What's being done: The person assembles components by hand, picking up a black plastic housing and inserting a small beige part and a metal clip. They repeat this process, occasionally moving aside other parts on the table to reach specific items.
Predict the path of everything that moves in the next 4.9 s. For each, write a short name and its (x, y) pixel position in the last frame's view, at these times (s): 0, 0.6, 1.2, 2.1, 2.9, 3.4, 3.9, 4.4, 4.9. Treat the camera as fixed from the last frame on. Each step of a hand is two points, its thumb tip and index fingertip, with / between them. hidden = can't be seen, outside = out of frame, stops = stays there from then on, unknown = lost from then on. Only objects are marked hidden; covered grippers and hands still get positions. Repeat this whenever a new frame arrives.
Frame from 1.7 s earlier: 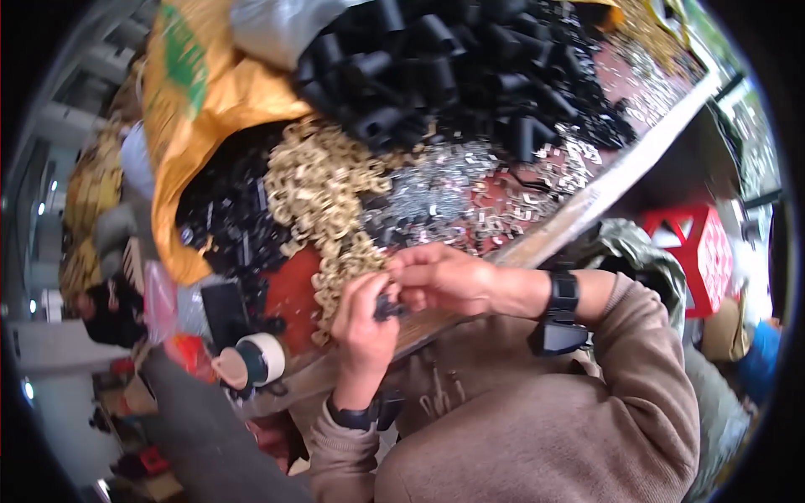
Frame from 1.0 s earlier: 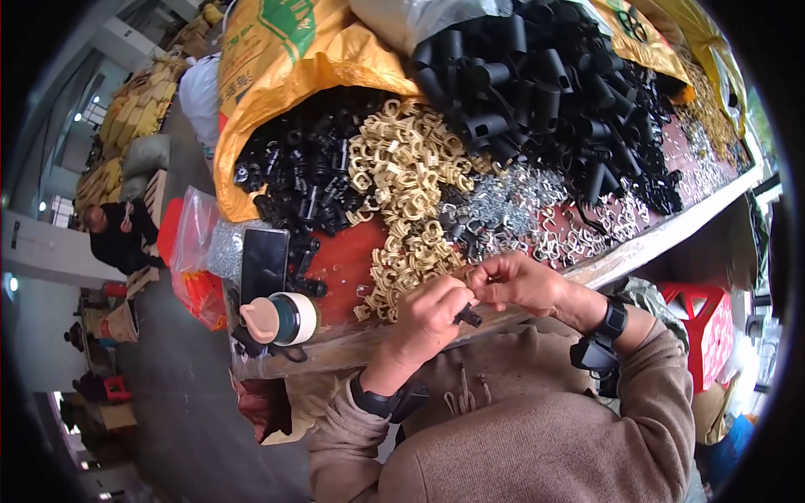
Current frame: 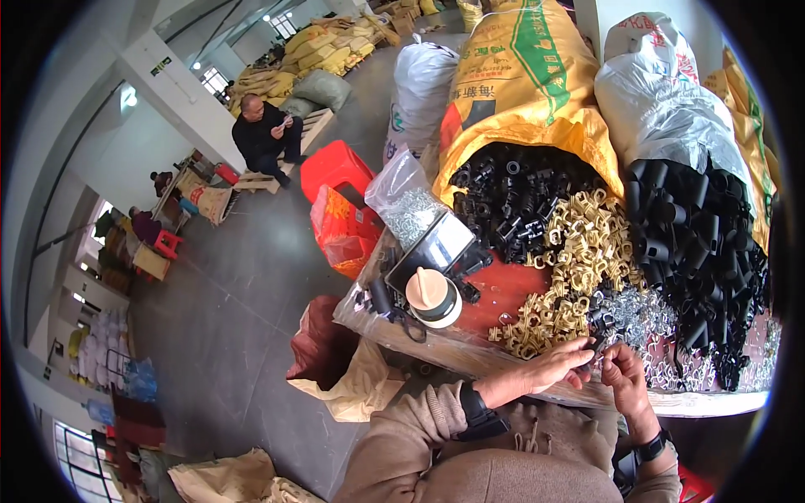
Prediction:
small black plastic core: (594, 351) (592, 361) (590, 370) (569, 339) (575, 345) (591, 358) (566, 357) (325, 248) (370, 248)
left hand: (592, 352)/(597, 353) (558, 351)/(563, 352) (583, 375)/(588, 376) (559, 338)/(568, 341) (562, 343)/(568, 344) (581, 358)/(587, 358) (553, 355)/(565, 355) (315, 256)/(319, 239) (348, 253)/(372, 241)
right hand: (604, 363)/(607, 365) (565, 378)/(572, 366) (587, 389)/(591, 383) (647, 363)/(651, 358) (643, 362)/(646, 357) (618, 365)/(613, 361) (608, 366)/(601, 364) (600, 365)/(595, 362) (602, 371)/(597, 367)

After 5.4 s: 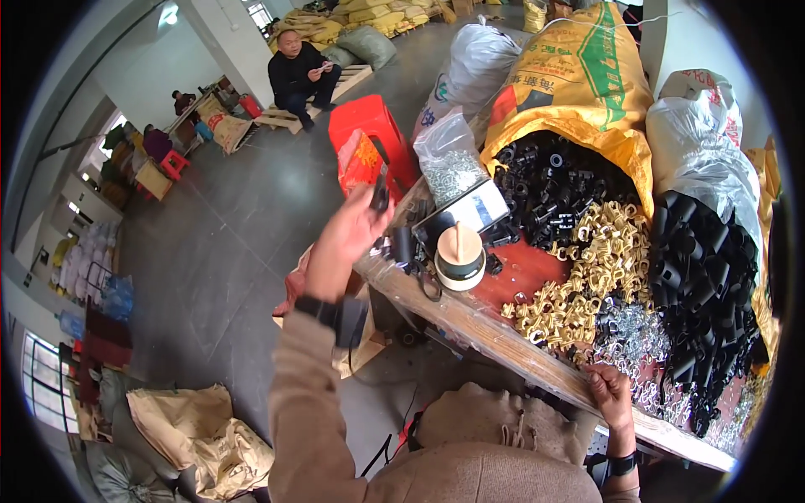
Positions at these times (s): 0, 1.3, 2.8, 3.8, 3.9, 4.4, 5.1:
small black plastic core: (380, 194) (571, 358) (580, 357) (582, 352) (582, 352) (589, 365) (588, 369)
small metal clip: hidden (620, 370) (623, 359) (596, 371) (598, 370) (595, 373) hidden
left hand: (368, 191)/(374, 181) (565, 353)/(571, 359) (576, 360)/(579, 362) (598, 362)/(593, 369) (598, 364)/(593, 371) (591, 359)/(601, 363) (581, 371)/(590, 371)
right hand: (593, 375)/(589, 376) (622, 382)/(619, 374) (623, 365)/(624, 364) (602, 376)/(610, 363) (596, 380)/(605, 368) (597, 384)/(603, 378) (583, 389)/(590, 380)

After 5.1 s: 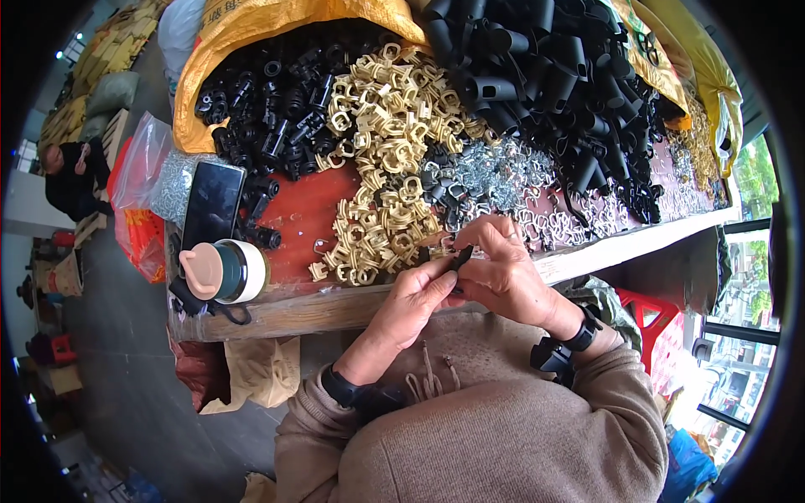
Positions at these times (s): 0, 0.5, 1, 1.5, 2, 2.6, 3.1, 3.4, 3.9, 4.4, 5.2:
small black plastic core: (459, 263) (454, 258) (444, 247) (450, 254) (444, 248) (458, 254) (467, 260) (466, 261) (459, 258) (471, 272) (453, 242)
left hand: (451, 273)/(466, 258) (453, 269)/(465, 254) (445, 261)/(456, 248) (437, 253)/(455, 245) (428, 251)/(443, 242) (433, 254)/(451, 253) (441, 252)/(459, 260) (443, 250)/(463, 255) (442, 250)/(462, 249) (451, 263)/(470, 258) (438, 244)/(454, 242)
right hand: (470, 287)/(469, 276) (468, 280)/(465, 274) (460, 270)/(457, 263) (510, 254)/(514, 236) (521, 235)/(522, 218) (476, 296)/(460, 269) (478, 300)/(466, 265) (482, 295)/(472, 263) (508, 291)/(500, 254) (489, 314)/(477, 281) (520, 225)/(524, 217)

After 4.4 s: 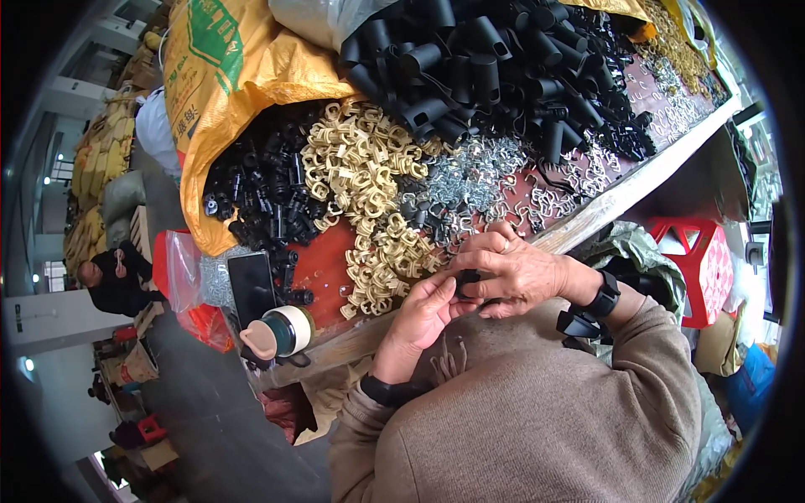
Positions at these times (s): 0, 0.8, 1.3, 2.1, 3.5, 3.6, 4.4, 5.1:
small black plastic core: (467, 282) (450, 256) (445, 260) (455, 269) (440, 250) (440, 249) (444, 259) (404, 263)
left hand: (448, 278)/(467, 267) (437, 264)/(452, 255) (439, 251)/(450, 245) (439, 263)/(452, 258) (426, 264)/(437, 252) (425, 264)/(437, 252) (434, 273)/(444, 256) (401, 279)/(408, 268)
right hand: (489, 314)/(471, 290) (513, 214)/(514, 206) (502, 221)/(502, 207) (498, 219)/(502, 215) (458, 252)/(463, 249) (458, 251)/(462, 250) (464, 269)/(463, 266) (436, 261)/(430, 250)

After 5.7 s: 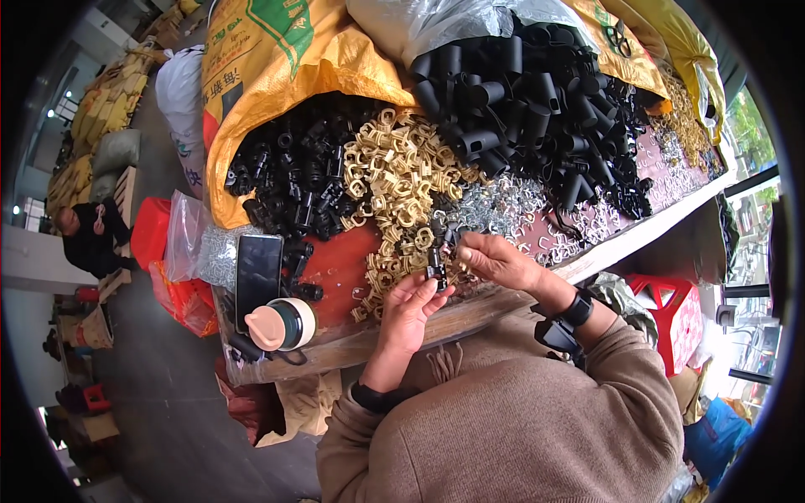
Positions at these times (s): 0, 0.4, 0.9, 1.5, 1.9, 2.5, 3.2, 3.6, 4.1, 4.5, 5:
small black plastic core: (435, 268) (450, 271) (434, 268) (426, 272) (423, 269) (440, 264) (452, 273) (450, 284) (457, 265) (469, 271) (457, 278)
black tube housing with strap: (571, 190) (571, 190) (571, 190) (571, 190) (571, 190) (571, 190) (571, 190) (571, 190) (569, 187) (506, 266) (490, 272)
beige plastic ring clip: (458, 253) (456, 280) (435, 278) (427, 283) (426, 279) (446, 276) (453, 277) (453, 285) (454, 275) (461, 274) hidden
left hand: (427, 282)/(433, 274) (442, 287)/(447, 275) (432, 287)/(436, 277) (421, 286)/(425, 278) (421, 282)/(424, 273) (438, 277)/(440, 263) (440, 280)/(446, 267) (444, 282)/(455, 279) (452, 272)/(456, 262) (460, 273)/(464, 259) (468, 284)/(461, 267)
right hand: (462, 252)/(469, 265) (460, 280)/(459, 278) (456, 262)/(456, 253) (437, 237)/(439, 222) (445, 237)/(449, 234) (462, 268)/(461, 271) (462, 283)/(462, 268) (491, 271)/(497, 257) (566, 197)/(577, 175) (515, 232)/(489, 243) (495, 246)/(478, 260)

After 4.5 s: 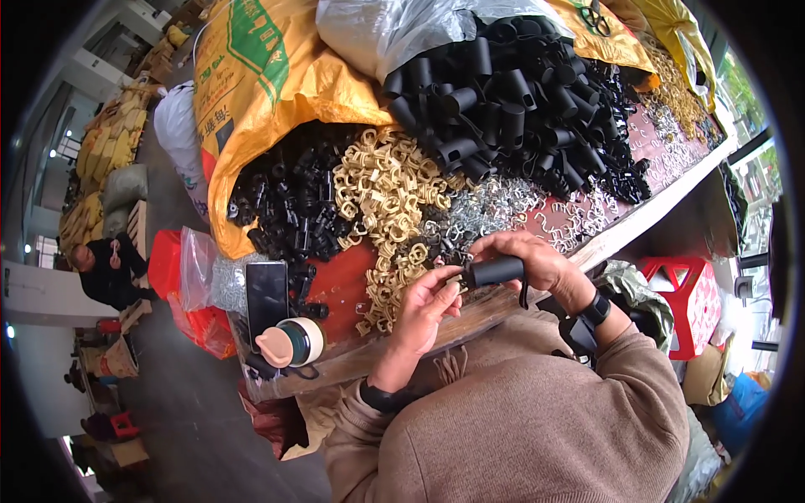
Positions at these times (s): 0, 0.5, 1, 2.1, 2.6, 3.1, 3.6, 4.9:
black tube housing with strap: (496, 270) (483, 278) (479, 284) hidden hidden hidden hidden hidden
left hand: (450, 283)/(455, 268) (461, 292)/(454, 276) (452, 285)/(452, 268) (396, 291)/(383, 266) (391, 301)/(380, 288) (413, 299)/(408, 296) (401, 290)/(401, 289) (440, 302)/(429, 290)
right hand: (501, 237)/(478, 249) (486, 251)/(471, 267) (486, 252)/(465, 251) (592, 291)/(588, 287) (513, 302)/(514, 297) (462, 284)/(461, 279) (447, 301)/(442, 294) (454, 302)/(454, 305)

